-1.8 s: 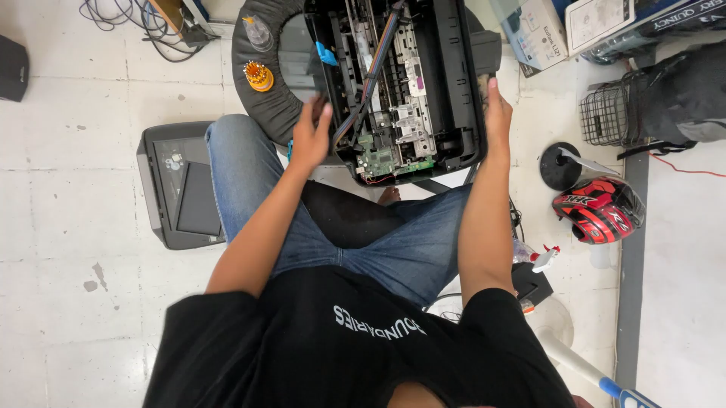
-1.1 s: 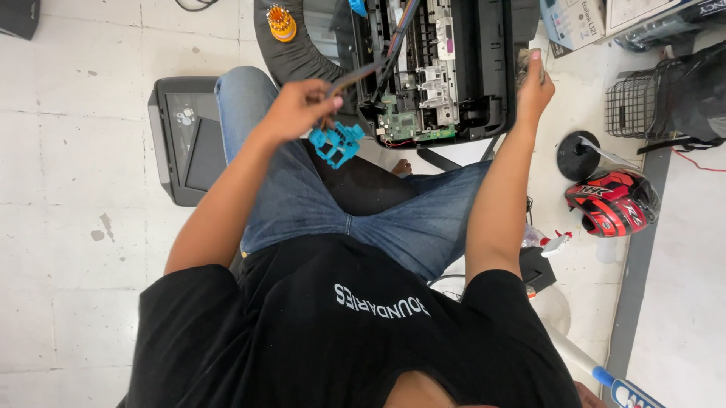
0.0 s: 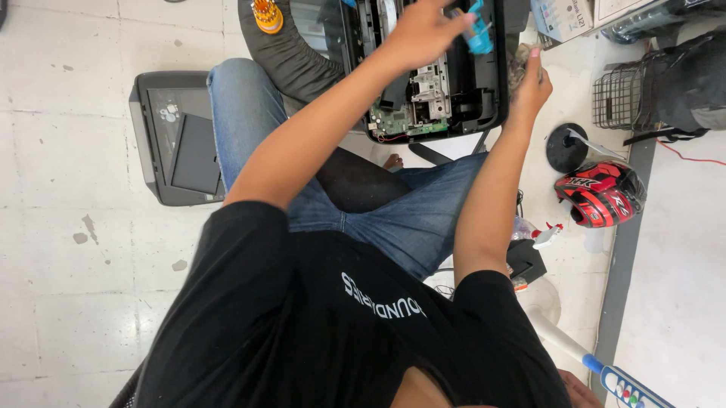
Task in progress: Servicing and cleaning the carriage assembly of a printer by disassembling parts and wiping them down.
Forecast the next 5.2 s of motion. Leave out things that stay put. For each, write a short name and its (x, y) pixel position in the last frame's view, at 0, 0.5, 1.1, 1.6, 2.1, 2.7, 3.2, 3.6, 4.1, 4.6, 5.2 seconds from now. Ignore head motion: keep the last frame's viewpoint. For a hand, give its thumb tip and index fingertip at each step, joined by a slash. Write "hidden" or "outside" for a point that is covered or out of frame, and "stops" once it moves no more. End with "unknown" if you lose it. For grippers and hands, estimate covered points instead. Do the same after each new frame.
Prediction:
black opened printer: (424, 52) (425, 53) (423, 48) (429, 36) (449, 55) (445, 94) (428, 102) (439, 107) (456, 96) (454, 95) (449, 81)
blue cartridge holder with ink tubes: (478, 28) (455, 26) (455, 26) (455, 26) (455, 26) hidden hidden hidden hidden hidden hidden
stained beige rag: (517, 66) (526, 76) (523, 81) (532, 76) (580, 84) (535, 140) (533, 161) (447, 149) (402, 146) (385, 126) (388, 87)
left hand: (466, 18)/(466, 0) (333, 60)/(337, 68) (334, 68)/(338, 76) (341, 68)/(358, 71) (370, 87)/(391, 91) (377, 107)/(394, 114) (380, 106)/(396, 114) (378, 104)/(390, 125) (387, 99)/(405, 105) (391, 104)/(389, 109) (432, 109)/(456, 130)
right hand: (535, 52)/(521, 57) (530, 66)/(532, 67) (539, 76)/(528, 65) (531, 72)/(522, 56) (582, 83)/(571, 62) (528, 139)/(530, 142) (520, 155)/(548, 152) (432, 164)/(450, 148) (396, 145)/(398, 141) (370, 123)/(375, 116) (354, 87)/(355, 80)

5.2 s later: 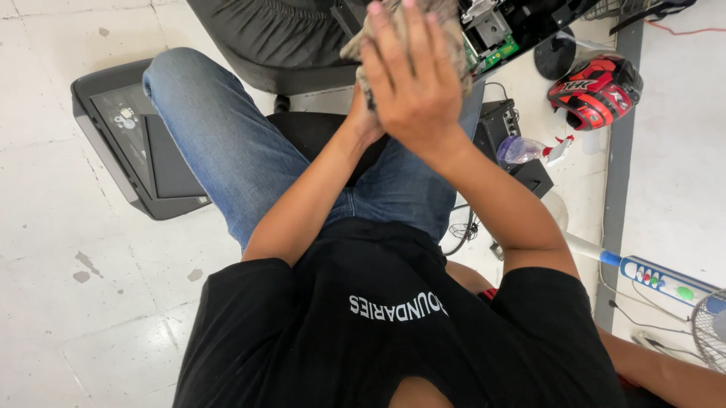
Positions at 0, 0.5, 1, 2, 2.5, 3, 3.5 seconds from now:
black opened printer: (476, 20) (471, 16) (450, 36) (462, 15) (449, 38) (420, 59) (439, 33)
stained beige rag: (406, 45) (394, 48) (386, 99) (366, 75) (401, 115) (444, 176) (496, 182)
left hand: (453, 59)/(499, 81) (405, 39)/(377, 21) (387, 59)/(401, 74) (393, 75)/(371, 49) (357, 53)/(401, 58) (364, 69)/(376, 57) (377, 64)/(391, 56)
right hand: (366, 55)/(363, 45) (376, 83)/(371, 61) (375, 131)/(386, 96) (379, 116)/(392, 77) (394, 139)/(393, 116) (508, 163)/(467, 135) (549, 192)/(540, 157)

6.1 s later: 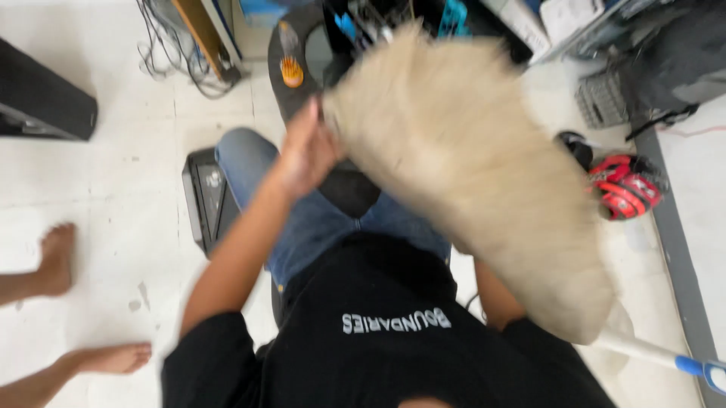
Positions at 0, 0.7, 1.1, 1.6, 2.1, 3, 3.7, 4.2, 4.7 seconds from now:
stained beige rag: (465, 164) (391, 172) (381, 182) (389, 173) (366, 191) (409, 177) (417, 177) (312, 147) (362, 188)
left hand: (328, 105)/(338, 97) (335, 185)/(334, 156) (331, 155)/(320, 153) (315, 141)/(321, 131) (312, 139)/(316, 123) (396, 196)/(387, 168) (387, 172)/(388, 154) (289, 128)/(289, 118) (362, 169)/(361, 146)
right hand: (495, 120)/(501, 112) (461, 179)/(459, 168) (476, 180)/(471, 182) (478, 173)/(459, 159) (429, 194)/(402, 185) (440, 167)/(424, 156) (439, 161)/(449, 150) (395, 166)/(392, 159) (364, 196)/(368, 170)

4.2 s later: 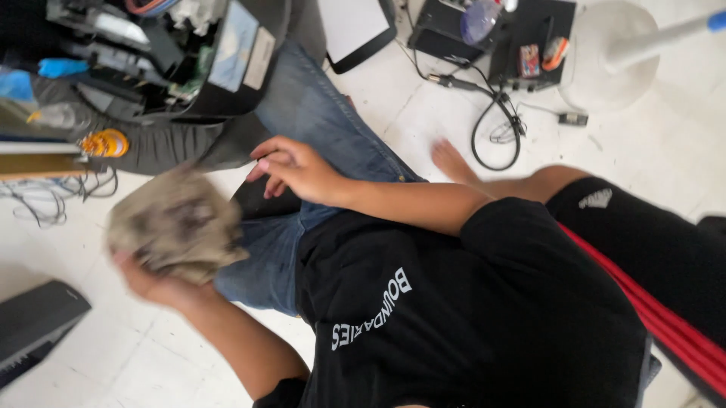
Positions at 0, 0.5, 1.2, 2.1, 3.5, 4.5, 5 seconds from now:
stained beige rag: (176, 224) (251, 219) (256, 218) (260, 194) (243, 142) (244, 185) (193, 230)
left hand: (130, 246)/(127, 226) (230, 209)/(206, 187) (235, 208)/(245, 197) (247, 220)/(237, 167) (129, 301)/(136, 208) (223, 336)/(182, 220) (161, 334)/(156, 216)
right hand: (260, 164)/(253, 155) (262, 222)/(239, 197) (254, 224)/(266, 215) (246, 192)/(252, 178) (265, 108)/(242, 85) (233, 166)/(211, 155) (202, 221)/(144, 196)

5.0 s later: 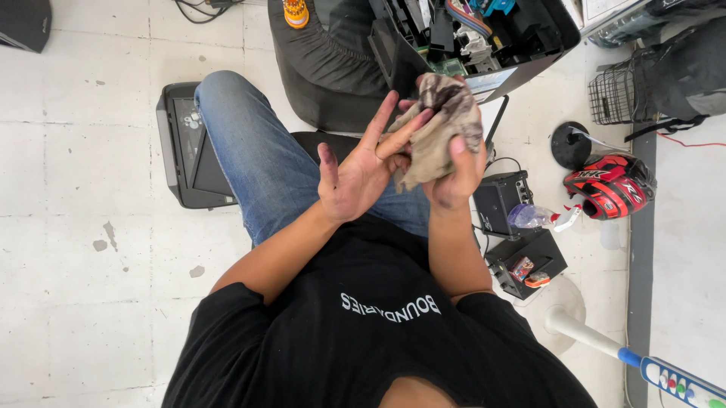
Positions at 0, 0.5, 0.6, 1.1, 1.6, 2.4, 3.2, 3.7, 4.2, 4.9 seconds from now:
stained beige rag: (438, 128) (423, 148) (418, 157) (408, 167) (396, 156) (318, 110) (338, 49) (296, 100) hidden hidden
black and tan patterned rag: hidden hidden hidden hidden hidden (299, 248) (370, 145) (385, 161) (356, 107) (345, 141)
left hand: (316, 151)/(396, 93) (406, 130)/(395, 83) (425, 137)/(422, 101) (393, 110)/(407, 111) (388, 113)/(387, 104) (306, 108)/(306, 100) (320, 50)/(310, 46) (261, 115)/(272, 115) (315, 107)/(321, 89) (329, 118)/(329, 138)
right hand: (460, 131)/(452, 82) (446, 149)/(436, 104) (443, 150)/(437, 111) (438, 148)/(429, 125) (418, 142)/(411, 120) (325, 240)/(293, 198) (388, 141)/(386, 125) (412, 124)/(399, 134) (375, 133)/(369, 108) (376, 136)/(378, 124)

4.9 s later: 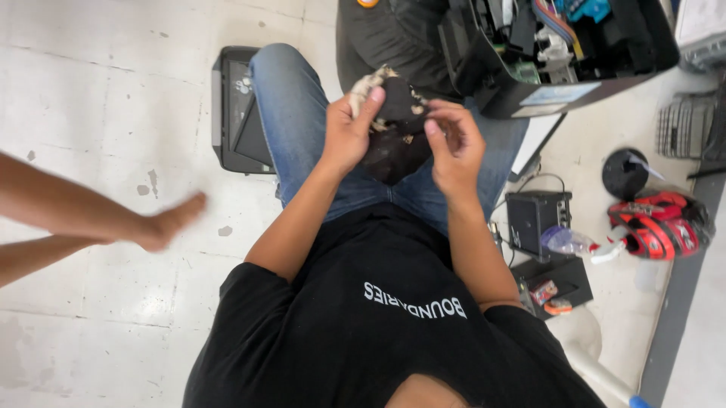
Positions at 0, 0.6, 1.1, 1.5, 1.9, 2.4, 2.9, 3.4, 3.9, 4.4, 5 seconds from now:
black opened printer: (558, 45) (558, 45) (558, 45) (558, 45) (558, 45) (563, 29) (559, 33) (550, 27) stops
black and tan patterned rag: (391, 122) (437, 111) (439, 109) (403, 137) (488, 158) (596, 105) (518, 132) (492, 134) (478, 101) (472, 116) (468, 100)
left hand: (380, 96)/(376, 117) (388, 72)/(398, 63) (423, 106)/(405, 112) (384, 64)/(383, 71) (464, 87)/(469, 78) (553, 101)/(542, 85) (547, 97)/(550, 85) (470, 154)/(470, 127) (462, 71)/(456, 60) (458, 88)/(446, 85) (459, 73)/(463, 69)
right hand: (425, 122)/(430, 110) (491, 95)/(487, 87) (508, 107)/(474, 77) (439, 156)/(428, 157) (480, 153)/(491, 139) (615, 83)/(590, 70) (487, 100)/(470, 94) (490, 133)/(492, 139) (533, 109)/(543, 88) (528, 94)/(536, 76) (523, 94)/(536, 78)

